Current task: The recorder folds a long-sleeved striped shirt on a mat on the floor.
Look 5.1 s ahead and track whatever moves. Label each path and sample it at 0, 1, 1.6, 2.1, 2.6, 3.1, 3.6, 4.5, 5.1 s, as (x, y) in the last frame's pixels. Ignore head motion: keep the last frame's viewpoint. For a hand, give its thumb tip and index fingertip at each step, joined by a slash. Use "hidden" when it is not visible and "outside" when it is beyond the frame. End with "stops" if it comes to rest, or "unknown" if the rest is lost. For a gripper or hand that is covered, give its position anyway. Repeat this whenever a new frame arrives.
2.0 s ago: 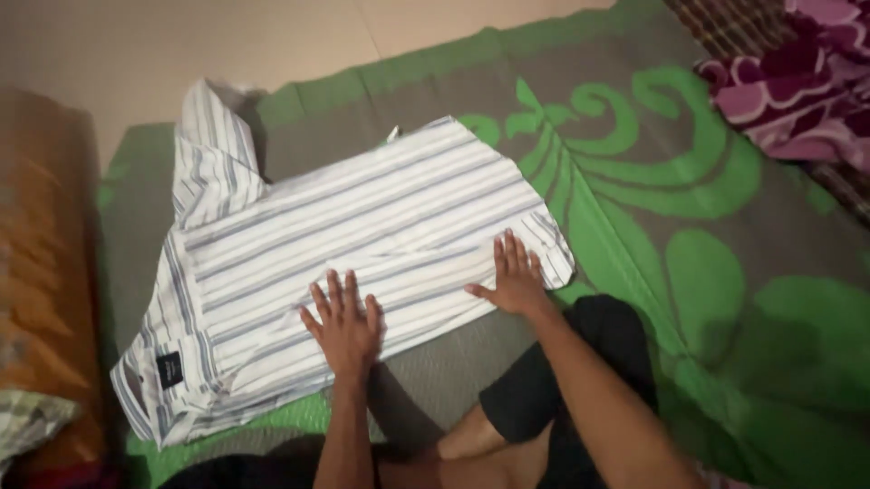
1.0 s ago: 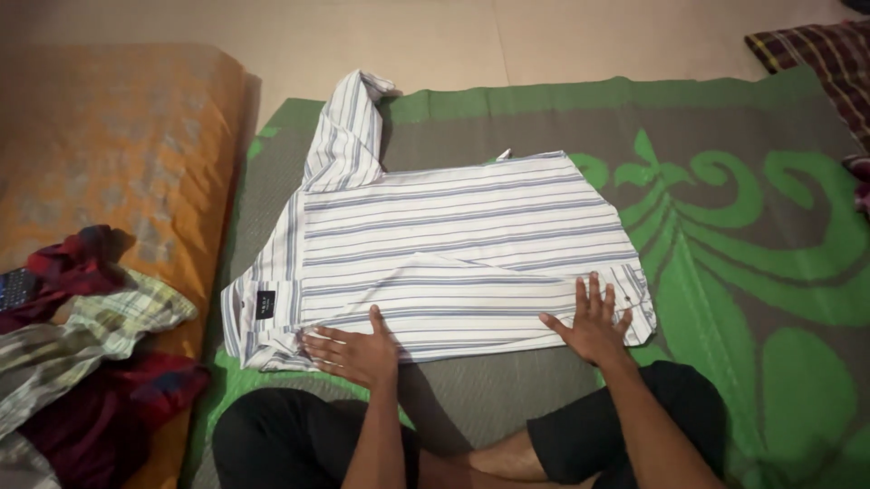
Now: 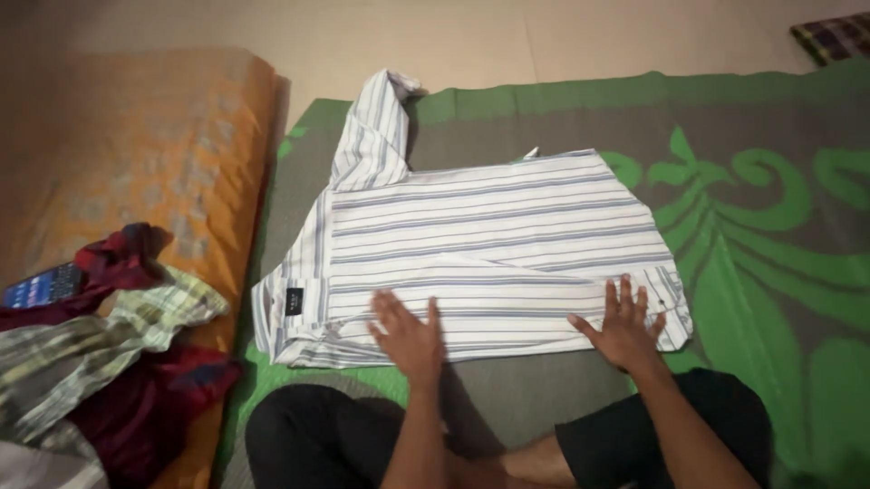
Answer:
left hand: (431, 297)/(382, 289) (449, 296)/(410, 277) (441, 297)/(401, 281) (361, 312)/(318, 340) (482, 303)/(481, 270) (474, 299)/(447, 271) (438, 301)/(404, 284) (378, 313)/(328, 336) (463, 331)/(450, 306)
right hand: (568, 314)/(611, 276) (527, 297)/(557, 269) (582, 284)/(627, 263) (599, 283)/(659, 276) (499, 305)/(496, 276) (520, 306)/(546, 275) (560, 295)/(603, 271) (575, 298)/(620, 279) (557, 335)/(548, 313)

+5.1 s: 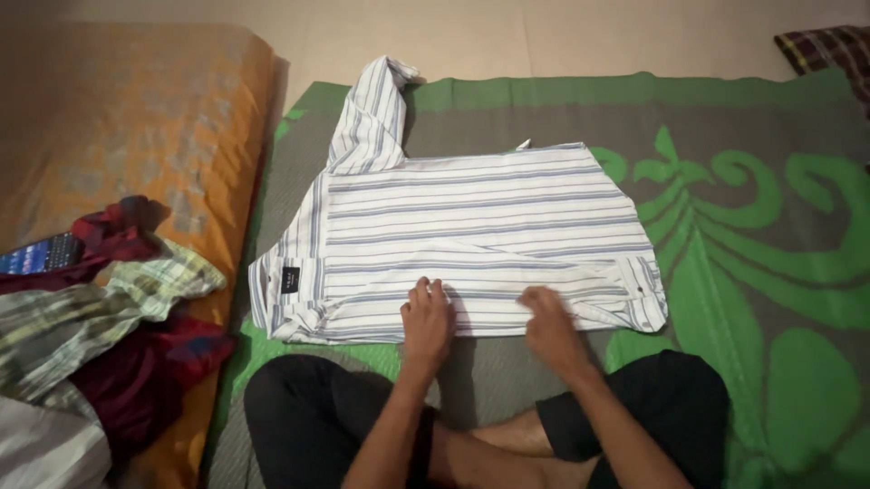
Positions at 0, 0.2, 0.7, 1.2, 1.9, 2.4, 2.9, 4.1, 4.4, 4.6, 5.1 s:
white striped long-sleeved shirt: (459, 244) (466, 240) (456, 247) (464, 248) (462, 272) (464, 272) (467, 266) (475, 246) (482, 245) (475, 252) (473, 273)
left hand: (454, 309)/(443, 284) (431, 330)/(423, 297) (356, 326)/(353, 319) (355, 319)/(357, 320) (351, 358)/(341, 356) (344, 352)/(334, 347) (345, 343)/(335, 344) (358, 177)/(343, 164) (354, 170)/(340, 158) (341, 185)/(337, 175) (325, 234)/(328, 231)
right hand: (544, 316)/(536, 295) (543, 338)/(524, 318) (588, 326)/(577, 313) (594, 326)/(591, 324) (594, 341)/(595, 341) (603, 356)/(604, 352) (604, 348)/(606, 345) (574, 157)/(569, 141) (589, 154)/(583, 151) (595, 172)/(592, 169) (611, 234)/(605, 231)

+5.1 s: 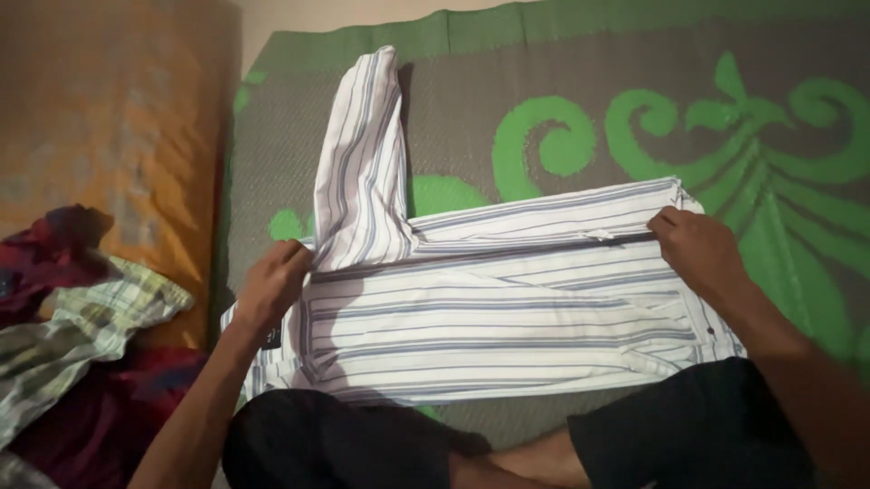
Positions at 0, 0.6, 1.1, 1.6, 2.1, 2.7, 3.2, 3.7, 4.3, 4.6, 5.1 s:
white striped long-sleeved shirt: (489, 296) (486, 305) (486, 303) (485, 307) (486, 305) (489, 292) (479, 293) (484, 311) (477, 336) stops
left hand: (302, 268)/(306, 264) (307, 305)/(308, 297) (305, 300)/(307, 295) (302, 299)/(306, 295) (304, 297)/(307, 291) (333, 155)/(317, 158) (372, 174)/(375, 151) (450, 303)/(469, 286) (478, 351)/(471, 342) (440, 325)/(443, 302) (459, 319)/(442, 295)
right hand: (665, 234)/(656, 230) (668, 257)/(657, 253) (669, 260)/(660, 257) (669, 266)/(658, 260) (668, 268)/(655, 263) (643, 256)/(618, 233) (575, 246)/(556, 228) (447, 223)/(439, 219) (457, 255)/(468, 241) (473, 262)/(475, 251) (480, 272)/(476, 260)

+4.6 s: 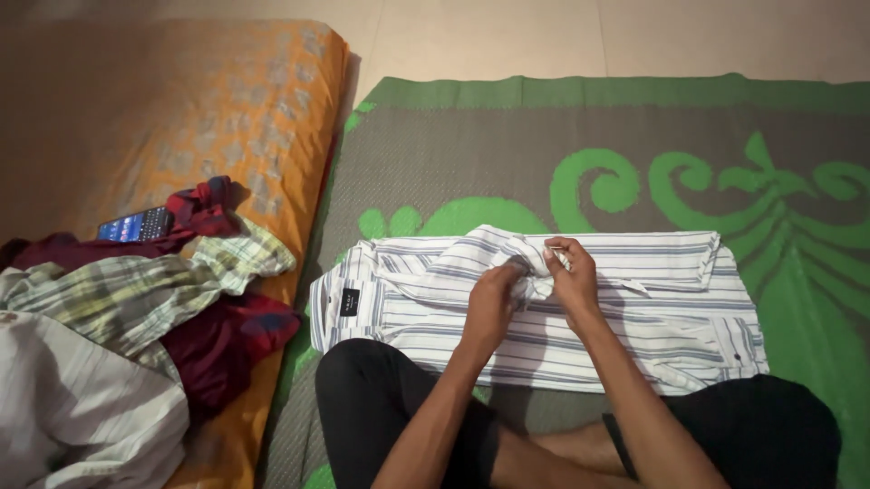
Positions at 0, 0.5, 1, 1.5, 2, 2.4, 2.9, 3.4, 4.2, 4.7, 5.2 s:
left hand: (512, 293)/(518, 273) (528, 289)/(517, 268) (521, 284)/(517, 279) (517, 277)/(512, 280) (520, 273)/(519, 274) (542, 285)/(528, 269) (532, 287)/(523, 276) (514, 267)/(516, 266) (506, 267)/(523, 262) (527, 287)/(527, 268) (502, 270)/(513, 258)
right hand: (541, 253)/(544, 244) (545, 263)/(543, 253) (543, 296)/(543, 257) (559, 300)/(548, 274) (547, 306)/(534, 262) (565, 288)/(550, 268) (574, 274)/(576, 266) (561, 303)/(553, 261) (582, 297)/(572, 260) (581, 284)/(575, 275) (590, 277)/(588, 269)

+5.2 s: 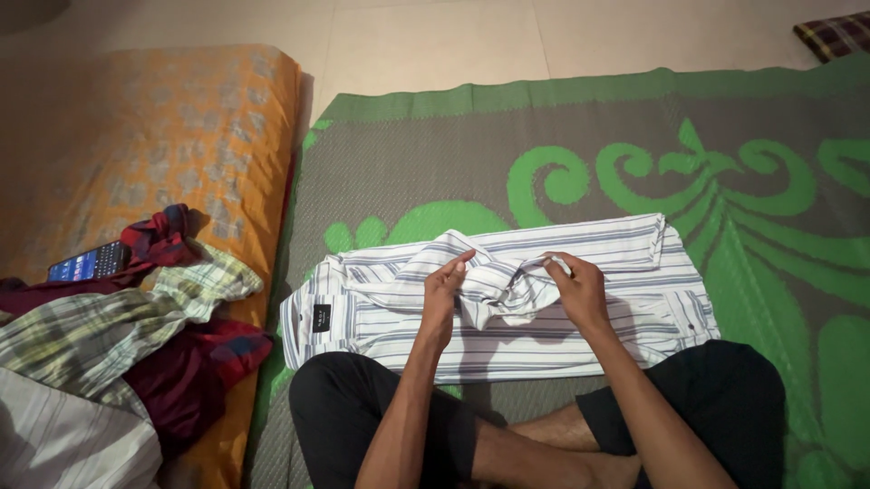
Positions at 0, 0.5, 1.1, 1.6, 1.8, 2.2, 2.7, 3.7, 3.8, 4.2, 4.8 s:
left hand: (463, 264)/(474, 252) (459, 261)/(472, 257) (465, 263)/(478, 260) (499, 292)/(493, 268) (483, 278)/(482, 266) (477, 272)/(483, 278) (486, 276)/(487, 263) (499, 310)/(497, 281) (505, 316)/(499, 278) (506, 300)/(499, 267) (465, 265)/(474, 256)
right hand: (546, 263)/(544, 256) (551, 268)/(543, 265) (514, 274)/(512, 266) (523, 274)/(515, 267) (524, 277)/(512, 268) (530, 276)/(518, 271) (520, 289)/(507, 272) (577, 241)/(573, 229) (578, 237)/(579, 229) (520, 276)/(524, 266) (549, 274)/(544, 263)

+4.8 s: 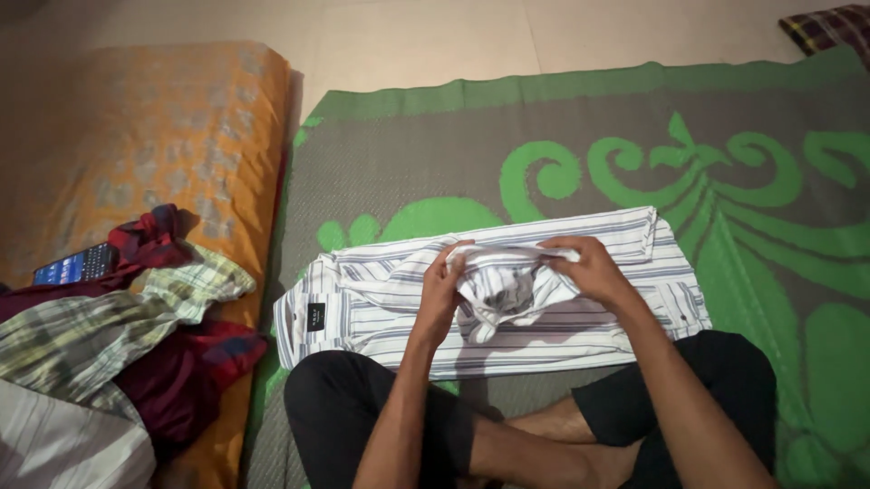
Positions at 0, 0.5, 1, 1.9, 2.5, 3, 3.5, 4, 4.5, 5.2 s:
left hand: (464, 259)/(473, 249) (397, 236)/(407, 238) (377, 262)/(388, 252) (363, 258)/(346, 271) (344, 259)/(338, 269) (359, 272)/(345, 269) (349, 237)/(350, 252) (361, 283)/(337, 272) (349, 274)/(336, 274) (405, 259)/(411, 258)
right hand: (549, 267)/(543, 256) (663, 240)/(646, 235) (615, 266)/(604, 286) (493, 268)/(498, 263) (520, 250)/(521, 249) (438, 314)/(447, 299) (481, 229)/(478, 226) (469, 267)/(472, 266) (471, 271)/(475, 258) (468, 289)/(457, 271)

